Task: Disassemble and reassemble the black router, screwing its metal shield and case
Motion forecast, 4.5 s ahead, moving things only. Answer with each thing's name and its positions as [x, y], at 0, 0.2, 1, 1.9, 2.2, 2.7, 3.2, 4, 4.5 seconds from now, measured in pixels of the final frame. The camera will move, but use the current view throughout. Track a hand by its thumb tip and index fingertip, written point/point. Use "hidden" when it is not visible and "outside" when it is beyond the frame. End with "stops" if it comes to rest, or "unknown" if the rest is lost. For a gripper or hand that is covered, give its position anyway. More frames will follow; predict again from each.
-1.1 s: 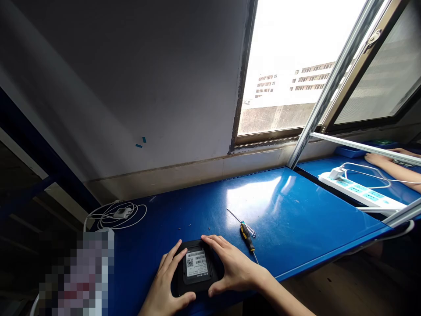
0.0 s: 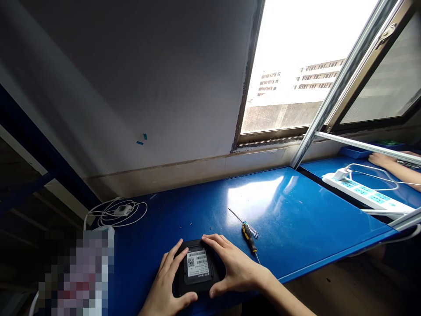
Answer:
right hand: [214, 303]/[201, 238] [213, 305]/[200, 240] [210, 306]/[199, 241] [212, 300]/[201, 242] [214, 297]/[201, 242] [212, 298]/[201, 241] [211, 298]/[200, 242] [245, 240]/[245, 229] [247, 236]/[247, 233]

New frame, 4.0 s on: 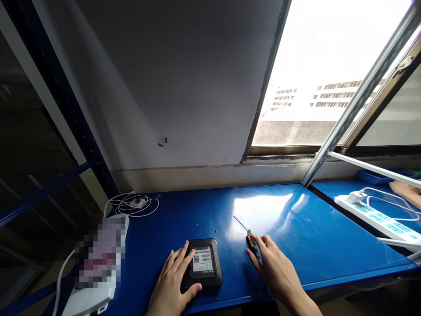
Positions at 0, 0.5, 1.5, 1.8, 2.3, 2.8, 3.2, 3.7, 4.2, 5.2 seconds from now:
black and yellow screwdriver: [252, 245] [250, 240] [238, 220] [239, 225] [235, 228] [234, 229] [239, 230] [217, 216] [224, 218] [247, 259]
tiny dark screw: [216, 230] [216, 230] [214, 231] [213, 241] [209, 245] [210, 245] hidden hidden hidden hidden
tiny dark screw: [197, 225] [197, 225] [197, 225] [197, 225] [197, 225] [197, 225] [197, 225] [198, 225] [204, 225] [215, 272]
right hand: [249, 247]/[250, 237] [251, 243]/[251, 242] [243, 218]/[251, 208] [244, 222]/[251, 212] [241, 224]/[247, 214] [239, 226]/[245, 215] [241, 232]/[247, 219] [221, 217]/[225, 209] [229, 221]/[235, 210] [258, 260]/[260, 244]

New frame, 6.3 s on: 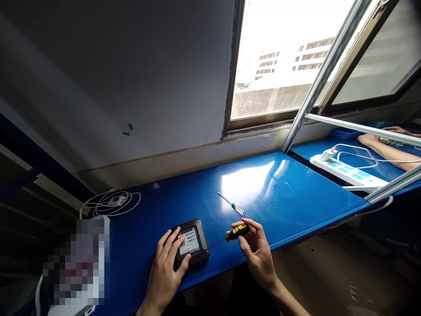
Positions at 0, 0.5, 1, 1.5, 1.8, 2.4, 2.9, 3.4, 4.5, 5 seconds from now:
black and yellow screwdriver: [230, 235] [224, 218] [219, 217] [219, 216] [218, 218] [218, 218] [219, 219] [217, 221] [218, 223] [206, 212]
left hand: [186, 252]/[186, 235] [192, 261]/[193, 244] stops
right hand: [241, 235]/[242, 221] [231, 222]/[235, 212] [227, 218]/[230, 209] [227, 218]/[231, 208] [226, 220]/[229, 210] [225, 221]/[229, 211] [227, 223]/[230, 212] [225, 226]/[227, 216] [228, 228]/[229, 222] [214, 217]/[212, 206]

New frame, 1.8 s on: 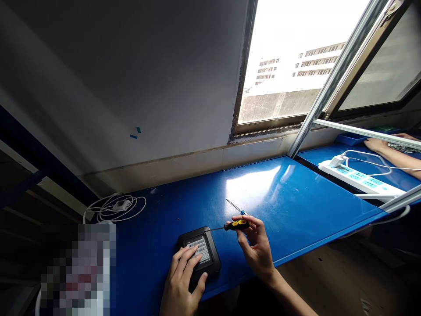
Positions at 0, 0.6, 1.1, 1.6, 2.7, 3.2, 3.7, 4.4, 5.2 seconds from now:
black and yellow screwdriver: [230, 226] [230, 227] [231, 228] [230, 230] [230, 233] [217, 220] [195, 217] [217, 245] [218, 245]
left hand: [201, 271]/[202, 256] [201, 270]/[202, 256] [201, 270]/[202, 256] [201, 270]/[202, 256] [201, 270]/[202, 256] [202, 271]/[202, 256] [197, 270]/[198, 258] [171, 261]/[174, 257] [178, 265]/[185, 255]
right hand: [238, 230]/[242, 219] [238, 231]/[242, 219] [240, 232]/[243, 221] [238, 235]/[240, 225] [241, 238]/[243, 231] [225, 226]/[225, 214] [202, 221]/[199, 214] [226, 244]/[227, 233] [226, 244]/[227, 234]

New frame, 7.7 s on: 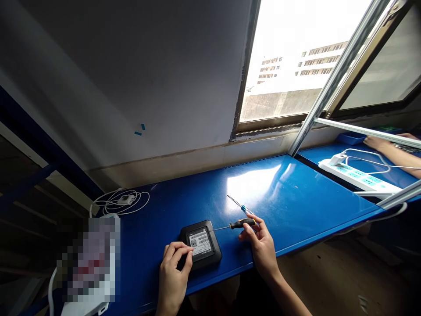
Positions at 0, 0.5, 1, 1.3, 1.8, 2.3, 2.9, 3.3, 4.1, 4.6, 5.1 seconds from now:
black router with white label: [200, 245] [200, 245] [201, 245] [201, 244] [201, 245] [200, 244] [201, 246] [200, 245] [208, 214] [209, 218] [209, 217]
black and yellow screwdriver: [236, 225] [237, 227] [237, 227] [237, 227] [237, 228] [238, 229] [238, 231] [243, 233] [228, 182] [221, 185] [222, 185]
left hand: [191, 249]/[194, 251] [192, 249]/[192, 252] [189, 249]/[191, 249] [191, 250]/[192, 252] [190, 253]/[194, 253] [189, 248]/[188, 244] [193, 248]/[185, 246] [195, 264]/[186, 227] [209, 231]/[205, 203] [211, 235]/[207, 205] [210, 234]/[208, 205]
right hand: [245, 222]/[246, 214] [246, 223]/[247, 216] [247, 224]/[247, 216] [247, 224]/[247, 217] [247, 224]/[247, 217] [248, 225]/[247, 218] [249, 225]/[246, 218] [253, 224]/[249, 212] [232, 174]/[234, 166] [222, 179]/[224, 170] unknown

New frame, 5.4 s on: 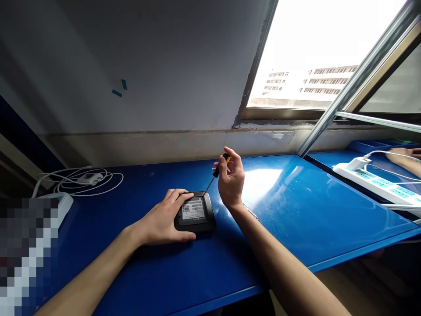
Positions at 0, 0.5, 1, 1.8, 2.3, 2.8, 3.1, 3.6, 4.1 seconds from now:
black router with white label: [195, 212] [193, 213] [192, 211] [190, 206] stops
black and yellow screwdriver: [218, 170] [221, 173] [222, 174] [217, 178] stops
left hand: [193, 237]/[195, 197] [192, 238]/[194, 195] [192, 235]/[193, 192] [192, 227]/[187, 188] stops

